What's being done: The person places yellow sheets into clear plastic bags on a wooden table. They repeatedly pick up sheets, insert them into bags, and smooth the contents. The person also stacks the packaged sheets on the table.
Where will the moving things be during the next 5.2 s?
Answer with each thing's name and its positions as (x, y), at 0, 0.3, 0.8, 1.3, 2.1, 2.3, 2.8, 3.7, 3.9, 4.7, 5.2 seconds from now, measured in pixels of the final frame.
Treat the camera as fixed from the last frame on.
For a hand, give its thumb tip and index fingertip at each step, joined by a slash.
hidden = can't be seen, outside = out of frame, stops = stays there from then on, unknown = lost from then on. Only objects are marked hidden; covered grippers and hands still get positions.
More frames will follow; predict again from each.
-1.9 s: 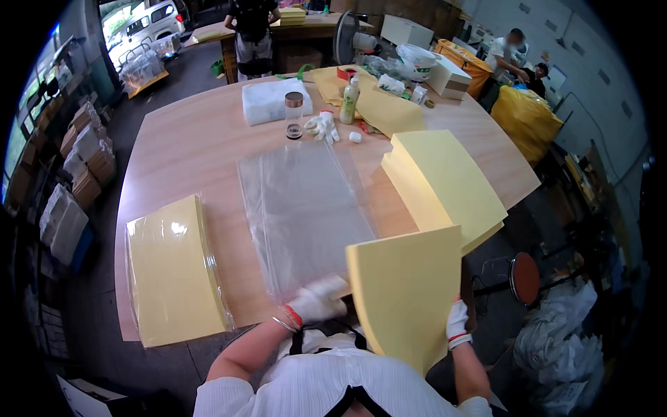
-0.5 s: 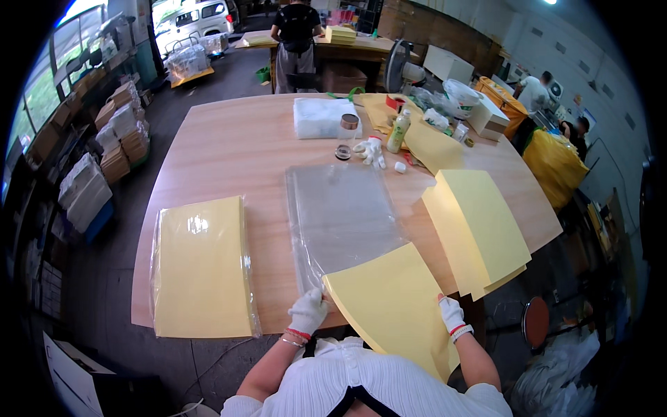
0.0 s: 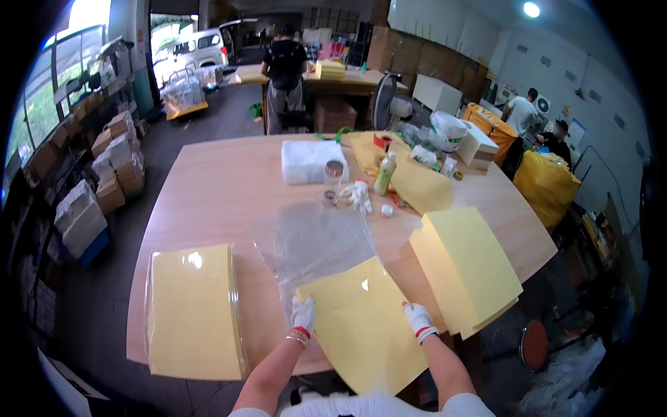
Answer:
bundle of yellow sheets: (363, 323) (359, 310) (356, 308) (360, 317) (351, 305) stops
clear plastic bag: (320, 261) (315, 242) (312, 246) (333, 266) (347, 304) (347, 306) (349, 309) (350, 311) (353, 311) (348, 310) (348, 308)
left hand: (312, 295)/(304, 296) (300, 284)/(296, 283) (294, 288)/(295, 286) (302, 310)/(301, 314) (310, 379)/(304, 379) (314, 382)/(308, 380) (321, 387)/(323, 391) (311, 398)/(321, 401) (300, 399)/(299, 391) (289, 370)/(288, 372) (295, 370)/(291, 369)
right hand: (404, 303)/(407, 312) (395, 268)/(397, 267) (374, 257)/(377, 260) (396, 278)/(400, 279) (413, 346)/(413, 350) (414, 346)/(414, 350) (424, 354)/(425, 356) (388, 401)/(385, 401) (478, 375)/(475, 369) (408, 337)/(411, 341) (409, 333)/(414, 337)

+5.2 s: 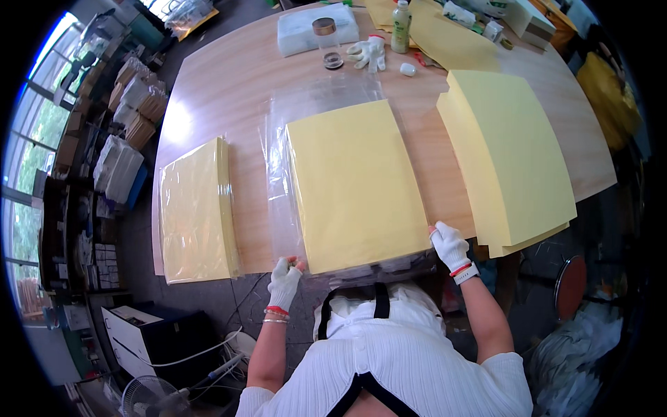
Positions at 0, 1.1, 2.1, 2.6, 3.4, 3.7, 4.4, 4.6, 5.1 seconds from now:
bundle of yellow sheets: (355, 185) (354, 183) (337, 172) (184, 210) (189, 204) stops
clear plastic bag: (355, 189) (355, 186) (336, 172) (182, 210) (189, 204) stops
left hand: (296, 262)/(294, 261) (314, 259)/(304, 255) (296, 208)/(304, 205) (165, 265)/(167, 254) (176, 226)/(167, 217) (320, 219)/(316, 198) (295, 224)/(293, 207) (349, 238)/(354, 222) (469, 199)/(485, 207)
right hand: (431, 228)/(438, 235) (416, 216)/(422, 224) (416, 185)/(410, 189) (236, 234)/(251, 225) (255, 217)/(262, 210) (473, 242)/(482, 234) (517, 257)/(526, 247) (522, 252)/(530, 239) (484, 245)/(495, 236)

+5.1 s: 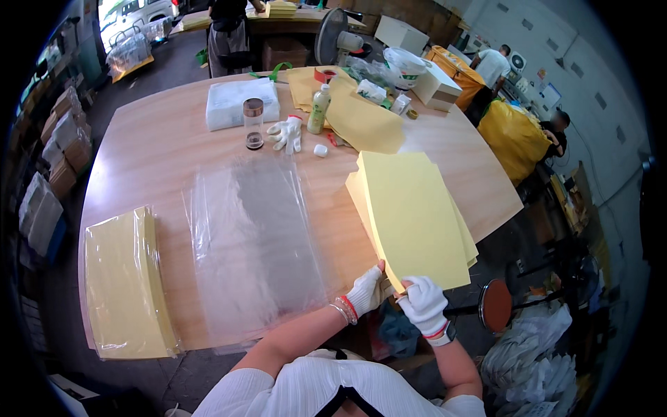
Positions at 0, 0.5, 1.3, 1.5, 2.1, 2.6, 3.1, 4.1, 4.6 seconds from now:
bundle of yellow sheets: (414, 217) (406, 215) (428, 200) (425, 212) (419, 203) (428, 234) (391, 308) (319, 351) (324, 321)
single darker yellow sheet: hidden (363, 211) (330, 127) (362, 93) (366, 114) (367, 125) stops
left hand: (379, 261)/(394, 264) (388, 274)/(394, 270) (313, 93)/(313, 94) (328, 59)/(329, 61) (334, 131)/(334, 133) (362, 254)/(372, 261) (365, 341)/(360, 318) (255, 290)/(253, 284) (227, 293)/(223, 287)
right hand: (400, 295)/(408, 287) (398, 302)/(407, 283) (445, 297)/(457, 276) (430, 311)/(435, 287) (425, 321)/(419, 308) (424, 322)/(429, 313) (448, 296)/(451, 296) (370, 346)/(371, 347) (361, 298)/(368, 307)

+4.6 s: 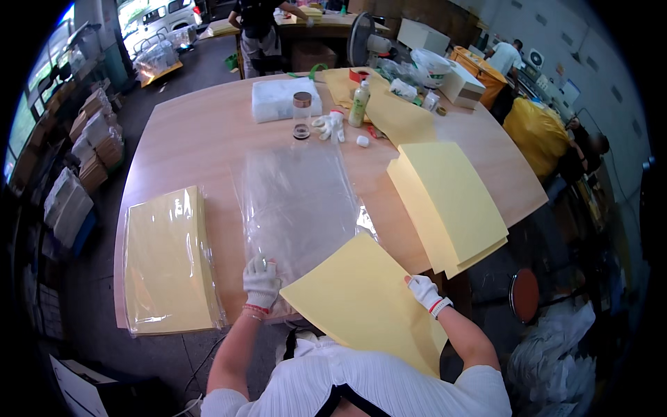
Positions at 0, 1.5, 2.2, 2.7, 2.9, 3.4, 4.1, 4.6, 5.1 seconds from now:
bundle of yellow sheets: (367, 302) (332, 254) (330, 261) (341, 262) (339, 244) (341, 236) stops
clear plastic bag: (302, 221) (289, 193) (299, 203) (333, 226) (335, 228) (337, 238) (341, 244) (342, 243) (347, 244)
left hand: (276, 271)/(273, 264) (277, 232)/(274, 228) (268, 242)/(272, 243) (287, 286)/(288, 287) (286, 291)/(286, 291) (294, 324)/(290, 323) (308, 330)/(310, 339) (297, 336)/(306, 335) (289, 328)/(288, 323)
right hand: (403, 278)/(409, 288) (377, 208)/(381, 209) (364, 204)/(366, 206) (397, 262)/(398, 261) (398, 267)/(397, 267) (405, 290)/(407, 290) (418, 304)/(418, 306) (310, 338)/(313, 334) (463, 348)/(460, 346)

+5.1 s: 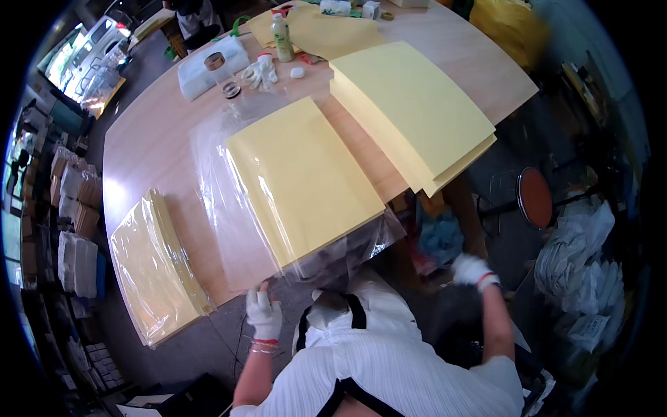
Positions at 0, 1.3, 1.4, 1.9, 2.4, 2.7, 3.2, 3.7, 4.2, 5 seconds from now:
bundle of yellow sheets: (302, 178) (294, 176) (289, 178) (286, 168) (163, 239) (154, 275) (145, 272) stops
clear plastic bag: (305, 186) (293, 175) (288, 177) (284, 168) (160, 240) (153, 275) (145, 272) stops
bundle of yellow sheets: (413, 104) (413, 104) (413, 104) (413, 104) (413, 104) (413, 104) (413, 104) (412, 101) (415, 105) (386, 231)
left hand: (272, 293)/(269, 289) (277, 257)/(270, 261) (274, 254)/(269, 263) (255, 212)/(259, 208) (147, 309)/(140, 291) (156, 328)/(148, 321) (179, 297)/(161, 279) (266, 209)/(254, 197) (393, 128)/(403, 137) (324, 262)/(324, 246)
right hand: (472, 271)/(469, 269) (358, 199)/(371, 202) (355, 194)/(367, 200) (363, 171)/(360, 185) (227, 259)/(234, 248) (192, 296)/(207, 283) (297, 235)/(301, 230) (437, 188)/(443, 156) (452, 177)/(454, 161) (435, 237)/(431, 241)

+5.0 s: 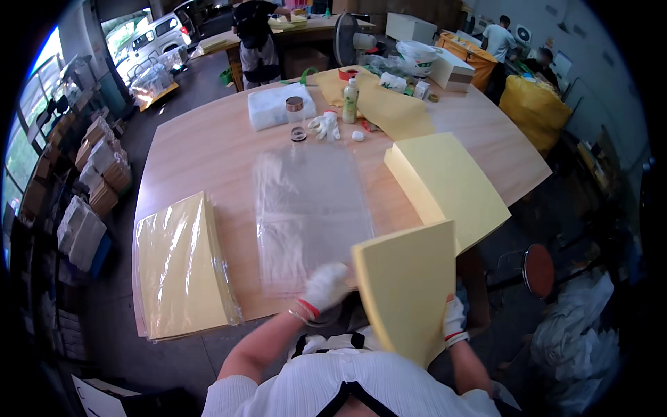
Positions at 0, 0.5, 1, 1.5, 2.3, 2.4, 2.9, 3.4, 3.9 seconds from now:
bundle of yellow sheets: (407, 287) (372, 314) (364, 307) (375, 284) (369, 268) (361, 267) (340, 237) (343, 238) (354, 265)
clear plastic bag: (312, 214) (307, 215) (308, 212) (306, 208) (307, 204) (308, 206) (303, 187) (309, 187) (337, 214)
left hand: (359, 299)/(361, 286) (316, 261)/(315, 256) (307, 248)/(303, 244) (279, 268)/(274, 265) (301, 269)/(304, 269) (301, 252)/(300, 254) (286, 231)/(280, 225) (277, 237)/(279, 237) (296, 272)/(296, 274)
right hand: (450, 294)/(446, 299) (416, 302)/(425, 309) (390, 276)/(403, 278) (411, 264)/(421, 273) (411, 252)/(420, 262) (403, 243)/(411, 252) (361, 180)/(361, 183) (363, 191)/(367, 192) (401, 239)/(402, 239)

